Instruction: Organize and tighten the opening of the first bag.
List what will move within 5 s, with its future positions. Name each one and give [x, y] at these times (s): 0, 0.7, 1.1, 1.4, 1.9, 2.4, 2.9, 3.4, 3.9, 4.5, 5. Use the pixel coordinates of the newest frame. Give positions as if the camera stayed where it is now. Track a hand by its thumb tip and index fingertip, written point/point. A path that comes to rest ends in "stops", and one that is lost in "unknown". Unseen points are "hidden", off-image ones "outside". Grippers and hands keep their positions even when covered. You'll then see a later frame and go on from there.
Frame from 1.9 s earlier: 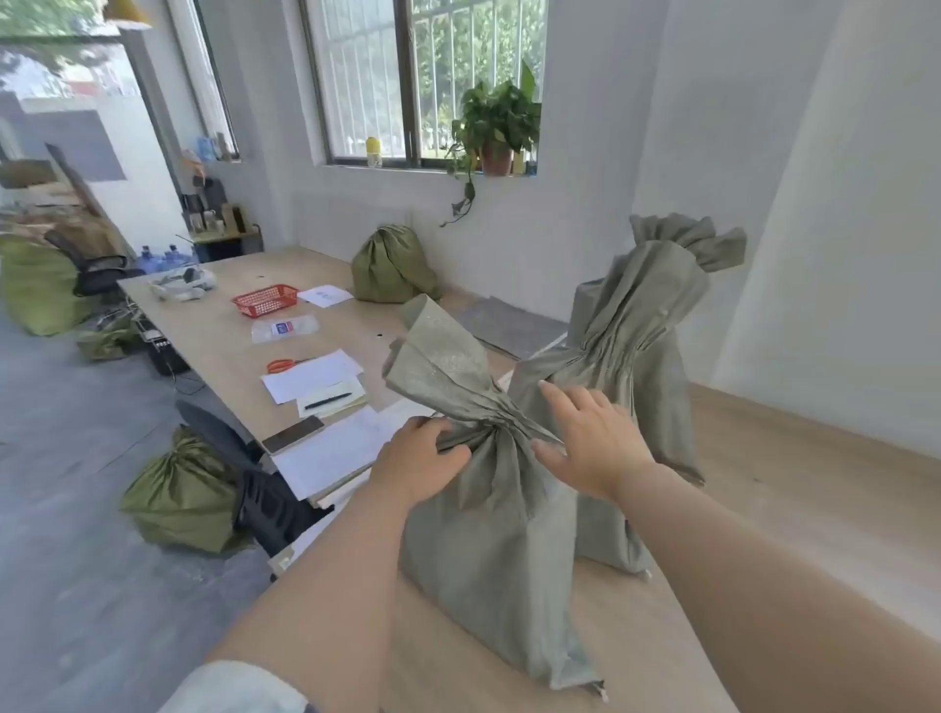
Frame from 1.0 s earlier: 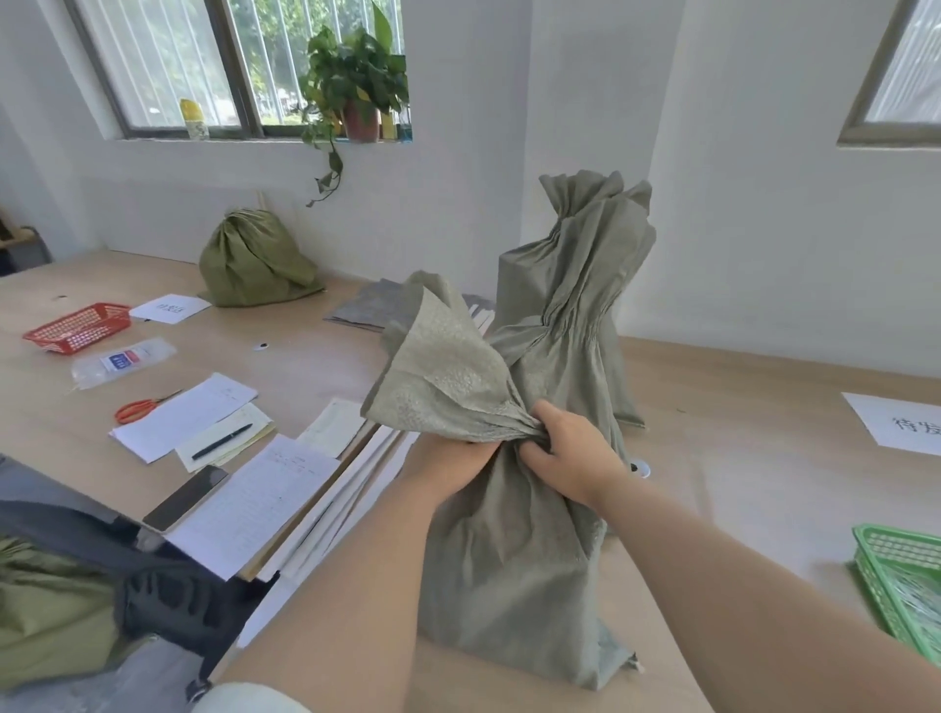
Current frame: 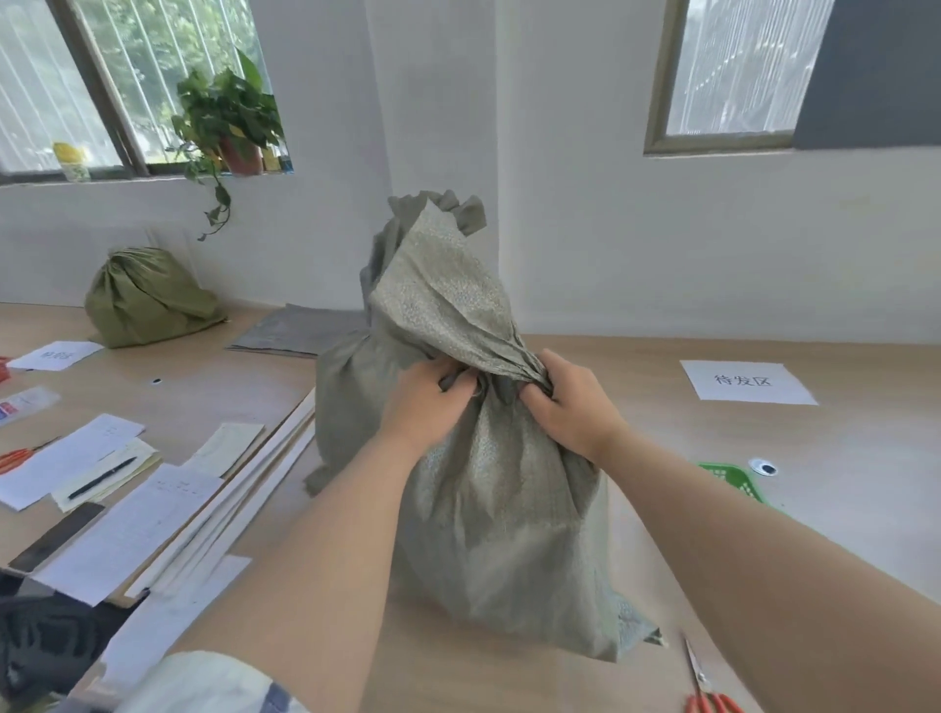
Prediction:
gray-green woven bag: [497, 470] [611, 481] [597, 458] [606, 462] [630, 459] [631, 475] [627, 478] [621, 477] [632, 475] [631, 479] [648, 483]
left hand: [471, 368]/[459, 394] [581, 394]/[564, 418] [602, 396]/[593, 379] [634, 409]/[612, 358] [622, 401]/[612, 371] [657, 441]/[626, 395] [621, 437]/[629, 435] [646, 433]/[640, 407] [633, 430]/[630, 433] [643, 418]/[626, 423] [657, 414]/[643, 419]
right hand: [529, 387]/[536, 390] [653, 405]/[662, 409] [639, 391]/[633, 390] [621, 405]/[608, 388] [606, 398]/[613, 367] [608, 364]/[608, 348] [594, 371]/[606, 358] [603, 355]/[613, 356] [614, 376]/[648, 367] [696, 404]/[699, 381] [799, 495]/[799, 480]

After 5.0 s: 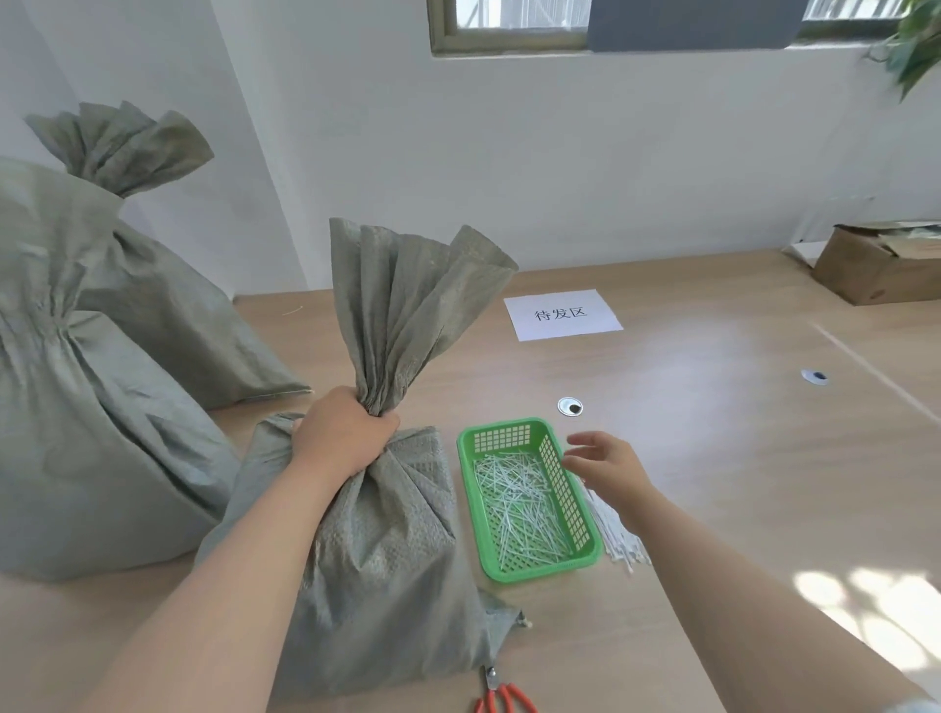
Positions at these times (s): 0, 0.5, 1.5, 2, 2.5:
gray-green woven bag: [382, 507] [418, 497] [429, 485] [422, 489] [414, 491]
left hand: [390, 414]/[379, 420] [422, 406]/[404, 410] [445, 401]/[426, 404] [431, 400]/[417, 407] [420, 404]/[406, 408]
right hand: [564, 464]/[566, 445] [609, 512]/[607, 497] [623, 526]/[618, 527] [601, 523]/[602, 531] [624, 511]/[619, 513]

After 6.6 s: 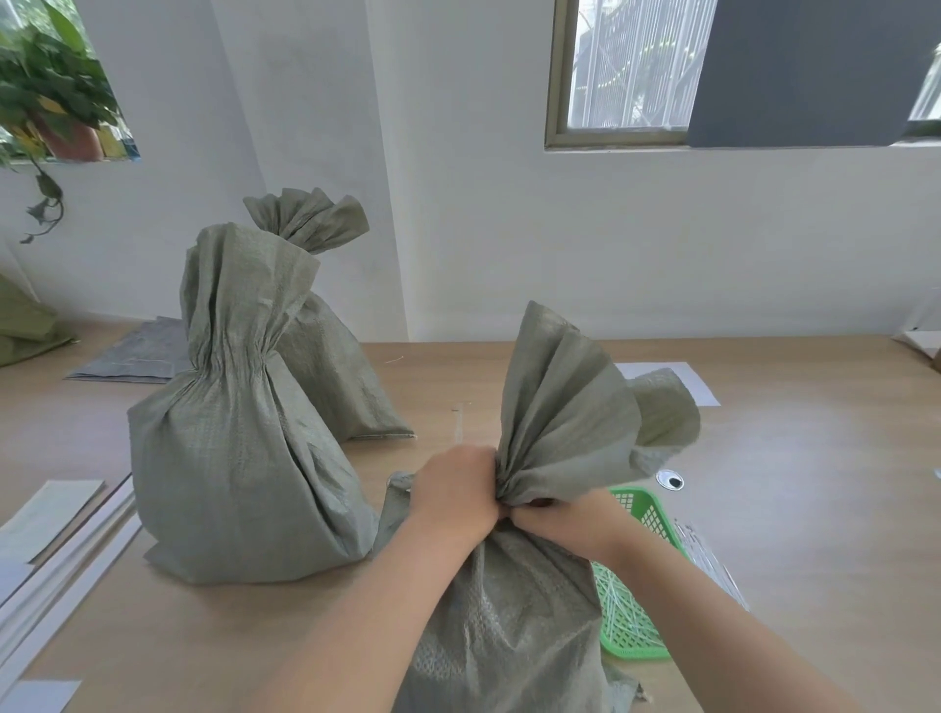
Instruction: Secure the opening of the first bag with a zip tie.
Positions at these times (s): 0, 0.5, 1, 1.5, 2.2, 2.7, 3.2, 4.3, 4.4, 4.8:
gray-green woven bag: [507, 566] [491, 559] [486, 557] [482, 567] stops
white zip tie: [457, 429] [459, 431] [487, 498] [483, 511] [491, 502] [498, 491] [497, 487] [485, 508] [486, 508] [498, 506]
left hand: [494, 481]/[493, 468] [511, 502]/[503, 491] [505, 491]/[499, 481] [488, 490]/[488, 498] [514, 518]/[486, 507] [498, 497]/[497, 490] [504, 489]/[487, 504] [501, 496]/[497, 496] [501, 495]/[495, 498] [511, 501]/[496, 501]
right hand: [516, 505]/[518, 508] [494, 484]/[530, 504] [505, 490]/[521, 515] [488, 508]/[509, 527] [495, 493]/[517, 518] [515, 492]/[503, 490] [505, 487]/[502, 484] [511, 485]/[499, 484] [511, 487]/[499, 486] [519, 488]/[511, 493]

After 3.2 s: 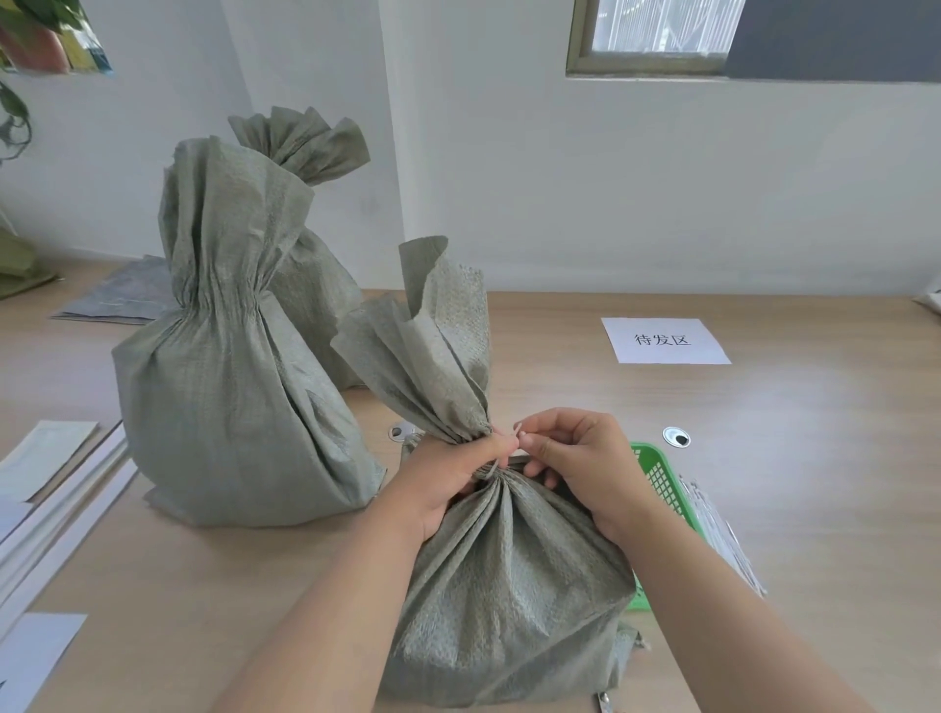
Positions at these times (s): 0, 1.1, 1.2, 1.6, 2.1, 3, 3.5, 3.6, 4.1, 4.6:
white zip tie: [512, 441] [499, 463] [500, 463] [513, 461] [527, 467] [527, 447] [535, 455] stops
left hand: [519, 444]/[502, 459] [517, 452]/[513, 451] [518, 451]/[510, 453] [526, 456]/[511, 457] [533, 465]/[523, 460] [540, 466]/[511, 460] [551, 463]/[536, 468] [544, 466]/[525, 470] [532, 476]/[530, 459] [520, 468]/[516, 465]
right hand: [520, 441]/[516, 438] [526, 440]/[514, 439] [526, 441]/[514, 441] [535, 443]/[526, 448] [540, 457]/[539, 470] [537, 450]/[542, 467] [541, 453]/[540, 471] [543, 453]/[546, 472] [545, 461]/[536, 468] [575, 455]/[562, 462]

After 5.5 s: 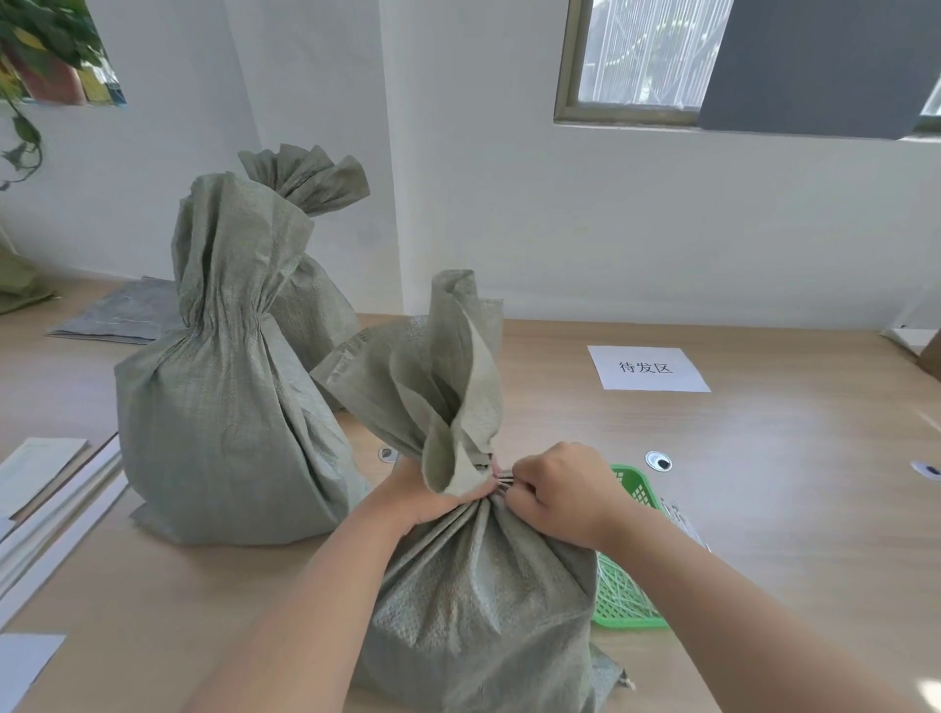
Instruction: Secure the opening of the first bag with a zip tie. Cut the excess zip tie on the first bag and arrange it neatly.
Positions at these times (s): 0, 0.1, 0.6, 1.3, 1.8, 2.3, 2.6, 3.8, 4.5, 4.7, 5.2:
gray-green woven bag: [473, 541] [474, 540] [474, 543] [478, 538] [471, 531] [475, 530] [481, 531] [480, 533] [480, 505] stops
white zip tie: [503, 476] [507, 476] [495, 480] [519, 468] [516, 449] stops
red-handled scissors: outside outside outside outside outside outside outside outside [637, 476] [622, 459] [588, 454]
left hand: [504, 472]/[496, 476] [507, 473]/[500, 476] [493, 484]/[482, 476] [504, 475]/[495, 460] [506, 466]/[491, 447] [508, 471]/[491, 451] [503, 470]/[491, 451] [507, 469]/[492, 452] [505, 436]/[488, 430] [499, 436]/[493, 431] [498, 438]/[484, 425]
right hand: [517, 483]/[550, 495] [524, 484]/[553, 498] [499, 481]/[524, 487] [534, 473]/[533, 461] [614, 560]/[610, 548] outside/[610, 712] outside [674, 697]/[670, 675] [600, 459]/[606, 463] [571, 451]/[585, 467] [531, 452]/[545, 484]

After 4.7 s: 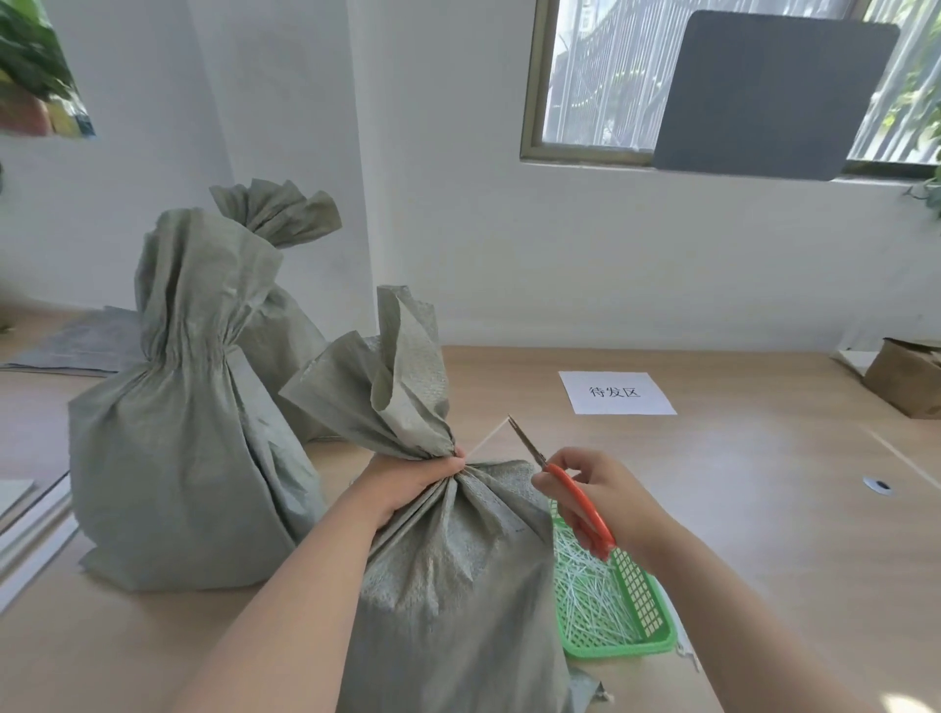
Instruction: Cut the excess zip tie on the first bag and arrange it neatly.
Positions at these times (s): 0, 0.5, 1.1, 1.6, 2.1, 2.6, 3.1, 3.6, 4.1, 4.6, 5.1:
gray-green woven bag: [444, 529] [443, 529] [445, 542] [445, 550] [442, 554] [452, 549] [448, 543] [451, 536] [452, 535] [441, 544] [435, 550]
red-handled scissors: [563, 484] [529, 487] [497, 513] [497, 541] [498, 567] [570, 543] [613, 673] outside outside outside outside
left hand: [465, 464]/[460, 459] [464, 466]/[451, 453] [470, 478]/[450, 460] [478, 486]/[455, 468] [477, 495]/[454, 475] [473, 488]/[452, 460] [474, 482]/[458, 462] [479, 482]/[460, 465] [479, 489]/[464, 469] [449, 491]/[437, 453] [345, 693]/[347, 585]
right hand: [532, 477]/[546, 492] [493, 479]/[507, 510] [479, 504]/[488, 531] [487, 526]/[492, 562] [482, 539]/[490, 574] [540, 520]/[546, 536] [607, 651]/[613, 657] outside outside [525, 620]/[555, 533] [500, 651]/[528, 559]

